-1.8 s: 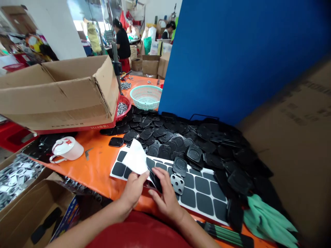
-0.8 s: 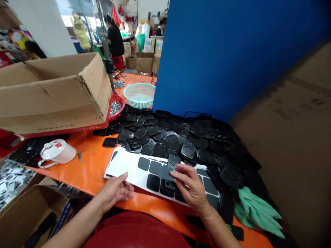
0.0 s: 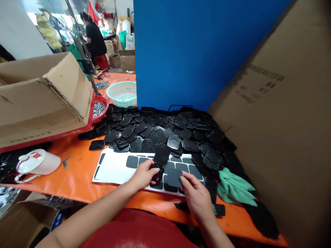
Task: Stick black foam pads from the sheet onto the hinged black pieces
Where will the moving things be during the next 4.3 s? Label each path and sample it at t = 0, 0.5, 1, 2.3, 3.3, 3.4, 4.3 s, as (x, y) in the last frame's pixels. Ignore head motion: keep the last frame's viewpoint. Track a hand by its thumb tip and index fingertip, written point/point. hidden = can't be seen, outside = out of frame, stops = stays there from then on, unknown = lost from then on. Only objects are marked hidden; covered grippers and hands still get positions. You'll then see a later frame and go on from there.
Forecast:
hinged black plastic piece: (159, 164) (147, 171) (146, 171) stops
black foam pad: (174, 178) (158, 184) (153, 182) (151, 182) (152, 183) (151, 183) (149, 183)
left hand: (161, 169)/(158, 169) (141, 165)/(155, 176) (140, 166)/(155, 176) (143, 168)/(154, 176) stops
right hand: (181, 176)/(179, 172) (163, 179)/(163, 178) (157, 176)/(158, 176) (158, 178)/(157, 177) (159, 178)/(160, 179) (158, 178)/(159, 179) (156, 178)/(157, 179)

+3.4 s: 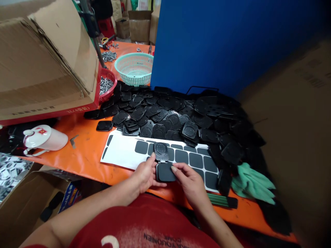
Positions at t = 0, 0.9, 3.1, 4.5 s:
hinged black plastic piece: (163, 162) (162, 161) (75, 159) (67, 165)
black foam pad: (166, 172) (164, 172) (72, 168) (63, 176)
hinged black plastic piece: hidden hidden (189, 128) (159, 162)
left hand: (153, 154)/(164, 166) (154, 153)/(165, 166) (75, 160)/(68, 161) (157, 142)/(149, 145)
right hand: (172, 167)/(171, 167) (170, 167)/(169, 167) (188, 130)/(189, 126) (171, 170)/(170, 172)

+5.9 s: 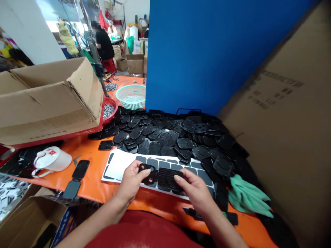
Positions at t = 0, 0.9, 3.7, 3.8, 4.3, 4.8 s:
hinged black plastic piece: (160, 177) (159, 180) (157, 187) stops
hinged black plastic piece: hidden hidden (57, 166) (109, 175) (156, 185) (158, 186)
left hand: (152, 169)/(144, 169) (155, 177)/(150, 177) (63, 169)/(61, 170) (95, 171)/(94, 174) (146, 172)/(141, 176) (146, 177)/(142, 179)
right hand: (175, 175)/(177, 181) (174, 172)/(173, 175) (167, 175)/(168, 167) (164, 177)/(162, 166) (172, 173)/(168, 180) (172, 174)/(170, 182)

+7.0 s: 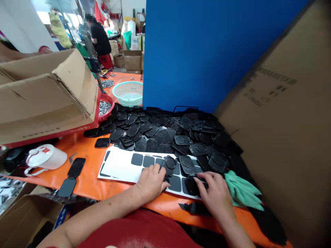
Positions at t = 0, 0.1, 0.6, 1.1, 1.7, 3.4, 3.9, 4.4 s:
black foam pad: (146, 176) (146, 176) (146, 176) (146, 176) (151, 158) hidden hidden (157, 155)
hinged black plastic piece: hidden hidden hidden hidden hidden (13, 163) (18, 163) (55, 166)
left hand: (168, 184)/(162, 172) (159, 177)/(155, 170) (123, 191)/(120, 190) (130, 176)/(132, 173) (140, 162)/(140, 154) (17, 159)/(1, 164) (18, 157)/(8, 158) (45, 179)/(45, 167)
right hand: (196, 177)/(196, 174) (188, 179)/(188, 174) (145, 181)/(138, 177) (153, 187)/(146, 186) (154, 162)/(144, 161) unknown

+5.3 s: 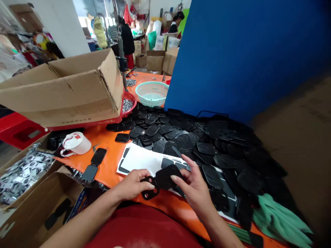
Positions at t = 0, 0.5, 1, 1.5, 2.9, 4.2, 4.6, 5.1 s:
black foam pad: (177, 152) (171, 157) (176, 156) (179, 156) (180, 159) (195, 191) (182, 197) (180, 197)
hinged black plastic piece: (159, 182) (160, 185) (160, 183) (160, 183) (164, 191) (173, 175) (176, 182) (176, 182)
left hand: (156, 187)/(152, 183) (156, 191)/(153, 186) (158, 188)/(154, 184) (156, 187)/(152, 184) (164, 206)/(165, 200) (167, 166)/(175, 176) (168, 172)/(181, 185) (169, 173)/(181, 182)
right hand: (173, 174)/(181, 156) (173, 174)/(175, 159) (174, 174)/(180, 159) (175, 178)/(183, 161) (178, 182)/(184, 163) (204, 188)/(201, 188) (187, 190)/(185, 194) (184, 189)/(184, 194)

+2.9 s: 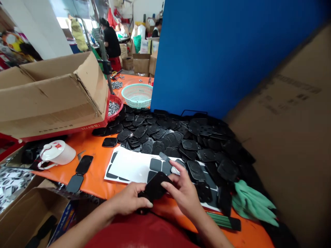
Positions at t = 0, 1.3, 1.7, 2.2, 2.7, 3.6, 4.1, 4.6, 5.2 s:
black foam pad: (165, 158) (179, 187) (169, 195) (166, 195) (166, 196) (166, 195) (165, 195) stops
hinged black plastic piece: (152, 192) (160, 175) (163, 181) stops
left hand: (151, 207)/(152, 201) (154, 166)/(162, 176) (155, 173)/(168, 183) (156, 173)/(168, 180) (157, 173)/(168, 180) (157, 174)/(168, 181) (156, 173)/(168, 180) (156, 174)/(168, 181) (152, 170)/(170, 183)
right hand: (164, 181)/(169, 162) (187, 183)/(185, 184) (173, 187)/(172, 191) (170, 187)/(171, 192) (169, 187)/(170, 192) (169, 187)/(170, 191) (169, 188)/(169, 193) (169, 188)/(168, 192) (169, 187)/(168, 190)

